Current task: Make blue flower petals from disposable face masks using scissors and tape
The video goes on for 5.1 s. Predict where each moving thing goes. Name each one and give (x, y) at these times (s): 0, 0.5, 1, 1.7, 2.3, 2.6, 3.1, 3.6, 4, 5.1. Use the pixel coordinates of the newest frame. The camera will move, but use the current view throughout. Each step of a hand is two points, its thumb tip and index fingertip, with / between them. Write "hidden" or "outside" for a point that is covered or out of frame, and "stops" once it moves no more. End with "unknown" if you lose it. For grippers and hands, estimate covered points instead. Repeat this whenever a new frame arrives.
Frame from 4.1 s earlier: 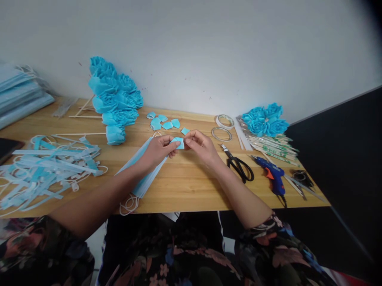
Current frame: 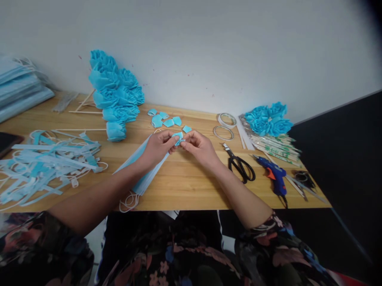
right hand: (179, 142)/(184, 143) (181, 142)/(184, 143) (182, 142)/(185, 144) (181, 141)/(184, 145) (184, 137)/(187, 142) (183, 138)/(186, 142) (183, 139)/(185, 143) (181, 141)/(183, 144) (180, 141)/(180, 143) (184, 136)/(184, 142)

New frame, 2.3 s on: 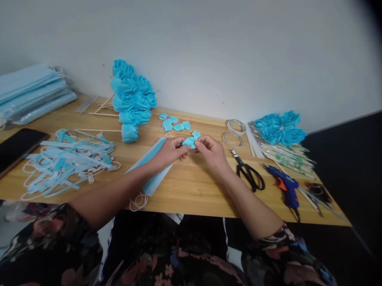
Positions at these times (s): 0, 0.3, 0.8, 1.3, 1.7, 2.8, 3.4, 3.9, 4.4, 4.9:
left hand: (191, 146)/(189, 150) (192, 147)/(189, 150) (192, 146)/(188, 149) (190, 139)/(186, 147) (188, 140)/(185, 146) stops

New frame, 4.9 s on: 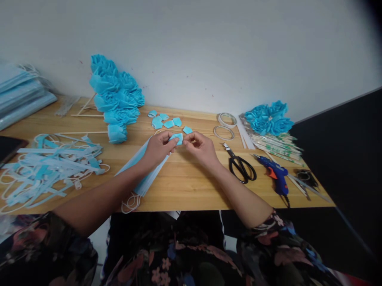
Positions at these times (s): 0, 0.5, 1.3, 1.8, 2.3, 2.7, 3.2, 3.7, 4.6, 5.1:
left hand: (179, 139)/(175, 144) (180, 140)/(176, 145) (182, 148)/(175, 154) (181, 145)/(178, 149) (180, 144)/(177, 147) (182, 145)/(178, 148) stops
right hand: (184, 141)/(185, 143) (183, 142)/(186, 145) (181, 142)/(185, 147) (230, 124)/(227, 127) (229, 150)/(228, 150) (231, 149)/(228, 152) (237, 147)/(235, 148) (195, 141)/(187, 140) (188, 145)/(180, 145) (188, 145)/(181, 145)

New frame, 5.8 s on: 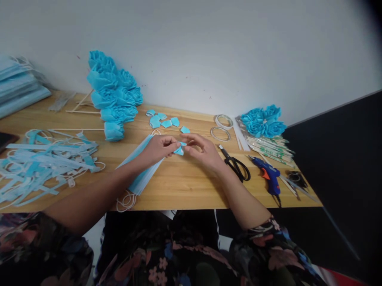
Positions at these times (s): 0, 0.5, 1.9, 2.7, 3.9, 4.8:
folded blue mask petal: (180, 149) (181, 139) (177, 139) (180, 141) stops
small white tape piece: hidden hidden hidden hidden (224, 143) (192, 136)
right hand: (185, 146)/(180, 136) (183, 144)/(181, 132) (188, 140)/(184, 132) (223, 146)/(220, 145) (229, 143)/(225, 146) (195, 136)/(195, 140)

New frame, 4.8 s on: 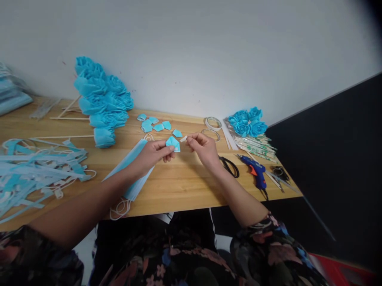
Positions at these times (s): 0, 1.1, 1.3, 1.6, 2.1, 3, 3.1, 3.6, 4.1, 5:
folded blue mask petal: (173, 144) (170, 146) (169, 145) (168, 144) (168, 143) (166, 142) (166, 140) (167, 142) (170, 142) (174, 143)
small white tape piece: (184, 139) (178, 147) (177, 146) (175, 145) (175, 146) (174, 144) (173, 143) (174, 144) (178, 148) (188, 122)
left hand: (177, 149)/(174, 155) (178, 151)/(178, 152) (178, 150)/(177, 150) (176, 150)/(175, 150) (174, 149)/(172, 152) (175, 147)/(171, 149) (175, 147)/(171, 150) (175, 147)/(170, 150) (177, 152)/(176, 152) (177, 153)/(184, 152)
right hand: (186, 138)/(186, 142) (183, 147)/(181, 152) (182, 148)/(179, 152) (180, 148)/(177, 152) (195, 137)/(191, 138) (219, 146)/(215, 138) (218, 148)/(215, 141) (216, 151)/(211, 145) (189, 152)/(185, 148) (195, 124)/(190, 124)

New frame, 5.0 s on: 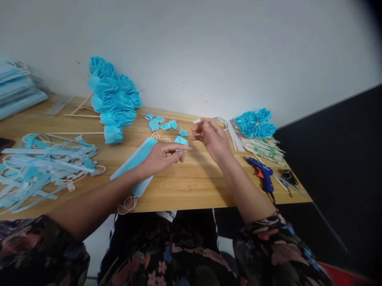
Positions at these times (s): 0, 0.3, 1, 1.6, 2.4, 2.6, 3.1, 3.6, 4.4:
small white tape piece: (196, 122) (185, 123) (185, 138) (182, 142) (180, 142) (179, 142) hidden hidden hidden
left hand: (184, 152)/(191, 152) (183, 152)/(186, 154) (178, 145)/(176, 151) (179, 145)/(174, 152) (178, 143)/(172, 150) (178, 143)/(172, 150) (180, 143)/(179, 149) (177, 143)/(175, 148) (177, 141)/(175, 146)
right hand: (203, 123)/(198, 123) (184, 140)/(183, 124) (188, 139)/(188, 140) (184, 143)/(185, 146) (186, 140)/(183, 139) (191, 137)/(191, 126) (186, 141)/(186, 126) (186, 140)/(183, 129) (179, 146)/(178, 132)

